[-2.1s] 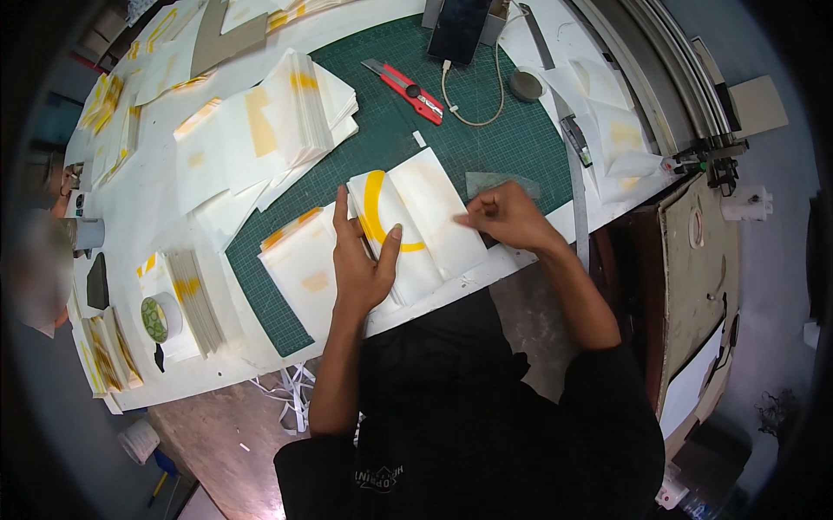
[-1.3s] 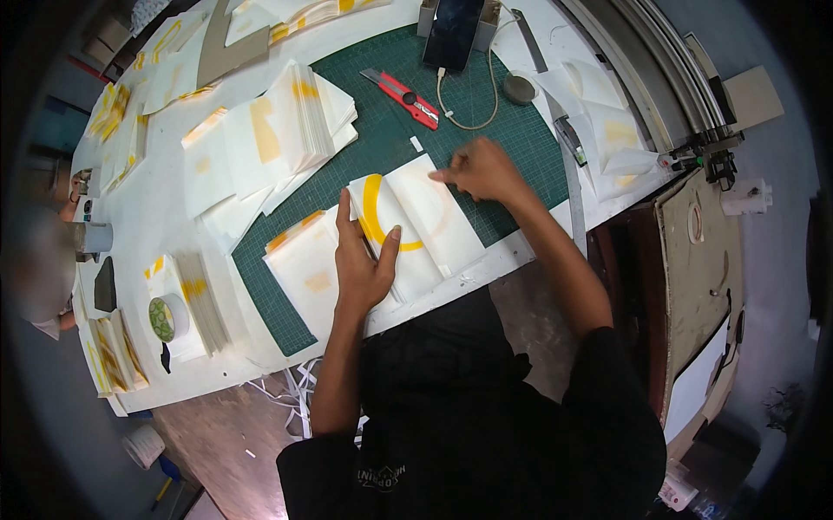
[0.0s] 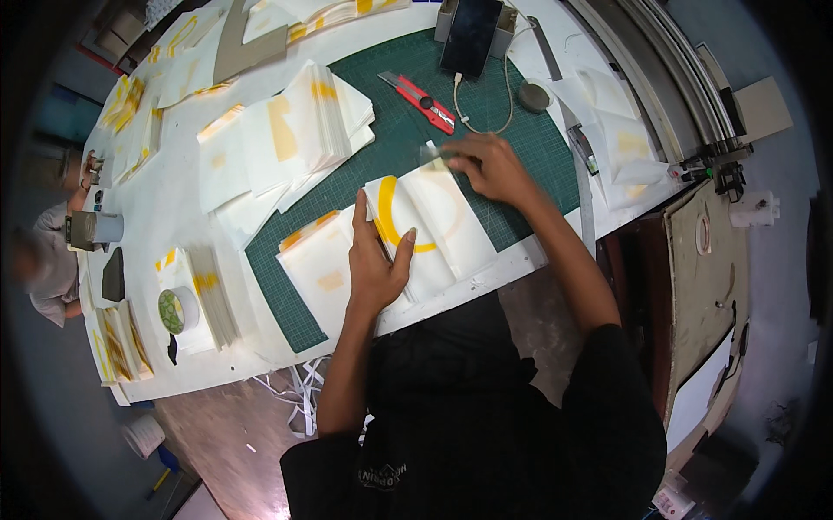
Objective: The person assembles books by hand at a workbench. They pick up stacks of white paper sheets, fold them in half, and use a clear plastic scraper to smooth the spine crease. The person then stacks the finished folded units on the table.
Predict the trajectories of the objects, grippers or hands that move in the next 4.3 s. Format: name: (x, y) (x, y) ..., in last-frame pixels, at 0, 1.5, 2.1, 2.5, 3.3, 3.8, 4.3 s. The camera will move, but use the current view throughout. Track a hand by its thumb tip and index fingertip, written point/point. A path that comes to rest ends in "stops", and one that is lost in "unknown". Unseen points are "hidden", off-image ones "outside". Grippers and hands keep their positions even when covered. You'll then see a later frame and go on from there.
clear plastic scraper: (440, 156) (527, 194) stops
left hand: (411, 234)/(360, 192) (426, 241)/(366, 192) (430, 245)/(417, 210) (438, 249)/(430, 211) stops
right hand: (456, 166)/(449, 154) (443, 237)/(442, 217) (464, 226)/(468, 207) (472, 219)/(471, 211) (458, 202)/(461, 182) (491, 246)/(491, 223) (484, 236)/(483, 240)

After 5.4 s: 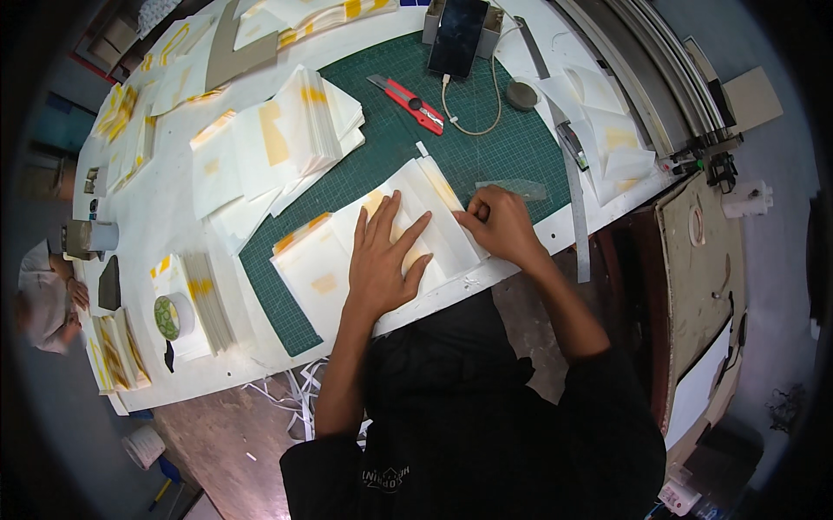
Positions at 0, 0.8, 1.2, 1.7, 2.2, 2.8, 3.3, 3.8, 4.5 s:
right hand: (456, 215)/(475, 216) (479, 240)/(489, 227) (462, 237)/(475, 228) (457, 241)/(470, 230) (458, 234)/(473, 236) (463, 229)/(475, 239) (461, 229)/(478, 239) (433, 172)/(459, 177) (476, 246)/(496, 231)

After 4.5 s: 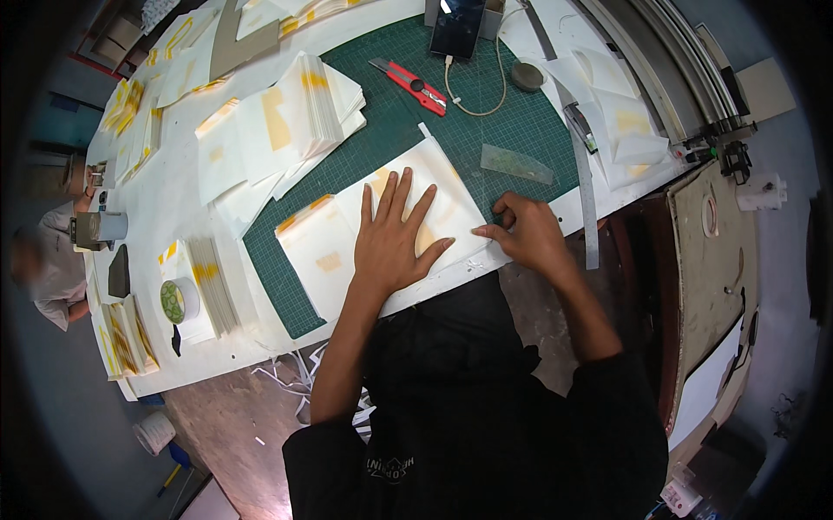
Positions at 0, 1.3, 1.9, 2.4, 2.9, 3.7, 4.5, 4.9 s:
stack of white and yellow paper sheets: (384, 231) (383, 231) (383, 231) (383, 231) (383, 232) (380, 233) (342, 245) (320, 244)
clear plastic scraper: (517, 164) (429, 134) (493, 257) (424, 111) (497, 151) stops
right hand: (481, 229)/(503, 214) (458, 140)/(448, 132) (524, 253)/(511, 247) (448, 122)/(441, 110) (458, 203)/(481, 204) (429, 198)/(465, 197) (447, 219)/(441, 203) (418, 229)/(416, 200)

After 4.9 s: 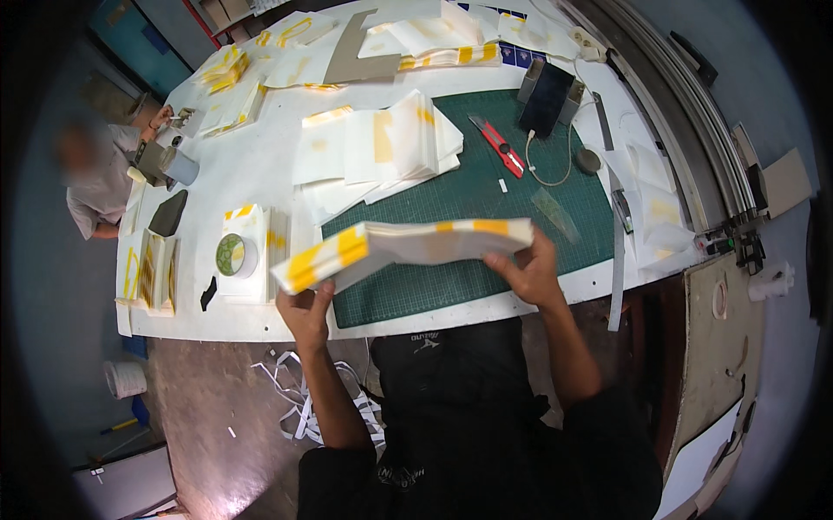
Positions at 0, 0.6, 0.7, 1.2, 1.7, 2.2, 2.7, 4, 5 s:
stack of white and yellow paper sheets: (406, 244) (404, 257) (408, 260) (407, 275) (404, 279) (412, 272) (409, 277) (447, 250) (423, 334)
left hand: (331, 280)/(310, 259) (334, 288)/(319, 271) (334, 290)/(319, 274) (339, 300)/(323, 285) (335, 299)/(328, 291) (338, 302)/(326, 289) (338, 302)/(331, 291) (318, 248)/(358, 241) (406, 364)/(412, 363)
right hand: (489, 255)/(493, 232) (475, 254)/(473, 239) (474, 258)/(471, 242) (482, 266)/(493, 215) (499, 274)/(525, 207) (490, 291)/(507, 223) (464, 278)/(467, 261) (496, 288)/(492, 281) (480, 377)/(478, 360)

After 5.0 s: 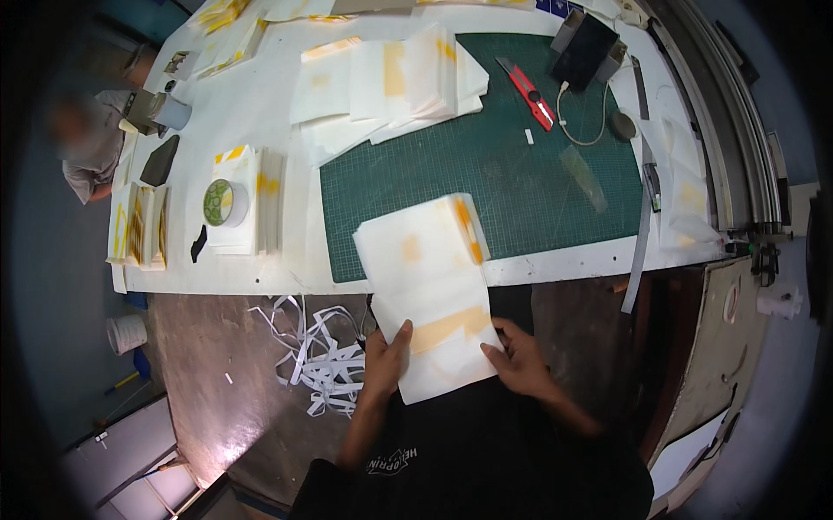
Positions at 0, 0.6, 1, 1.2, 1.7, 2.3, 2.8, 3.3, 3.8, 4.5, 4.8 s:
stack of white and yellow paper sheets: (427, 294) (435, 290) (431, 284) (430, 285) (438, 286) (438, 229) (442, 178) (459, 233) (463, 236) (432, 227) (438, 229)
left hand: (407, 325)/(413, 324) (407, 312)/(380, 289) (464, 300)/(447, 251) (460, 301)/(441, 249) (425, 349)/(418, 335) (423, 302)/(412, 284) (416, 224)/(399, 210) (412, 244)/(400, 227) (416, 259)/(408, 243) (426, 289)/(420, 279) (438, 289)/(433, 279)
right hand: (484, 346)/(483, 327) (492, 345)/(488, 320) (487, 356)/(487, 316) (486, 360)/(484, 317) (488, 354)/(489, 319) (470, 299)/(476, 276) (467, 222)/(473, 208) (469, 229)/(479, 214) (468, 238)/(478, 217) (495, 278)/(486, 275) (480, 299)/(471, 296)

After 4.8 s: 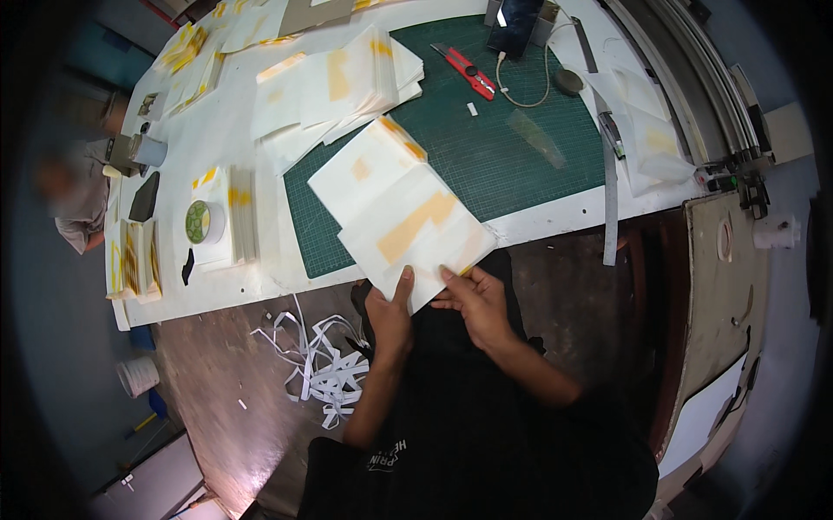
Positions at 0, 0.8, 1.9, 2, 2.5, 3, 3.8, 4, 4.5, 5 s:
stack of white and yellow paper sheets: (397, 211) (413, 234) (433, 193) (441, 189) (443, 188) (402, 186) (386, 198) stops
left hand: (406, 268)/(403, 261) (405, 273)/(410, 269) (407, 232)/(399, 237) (393, 221)/(383, 223) (363, 203)/(343, 177) (318, 226)/(309, 212) (323, 212)/(299, 209) (407, 204)/(390, 196) (419, 207)/(403, 194) (423, 205)/(407, 192)
right hand: (448, 271)/(441, 270) (472, 262)/(494, 274) (511, 178)/(534, 174) (521, 179)/(545, 178) (572, 191)/(564, 176) (496, 182)/(490, 168) (459, 181)/(481, 185) (458, 181)/(481, 185) (366, 85)/(416, 77) (374, 82)/(394, 94)

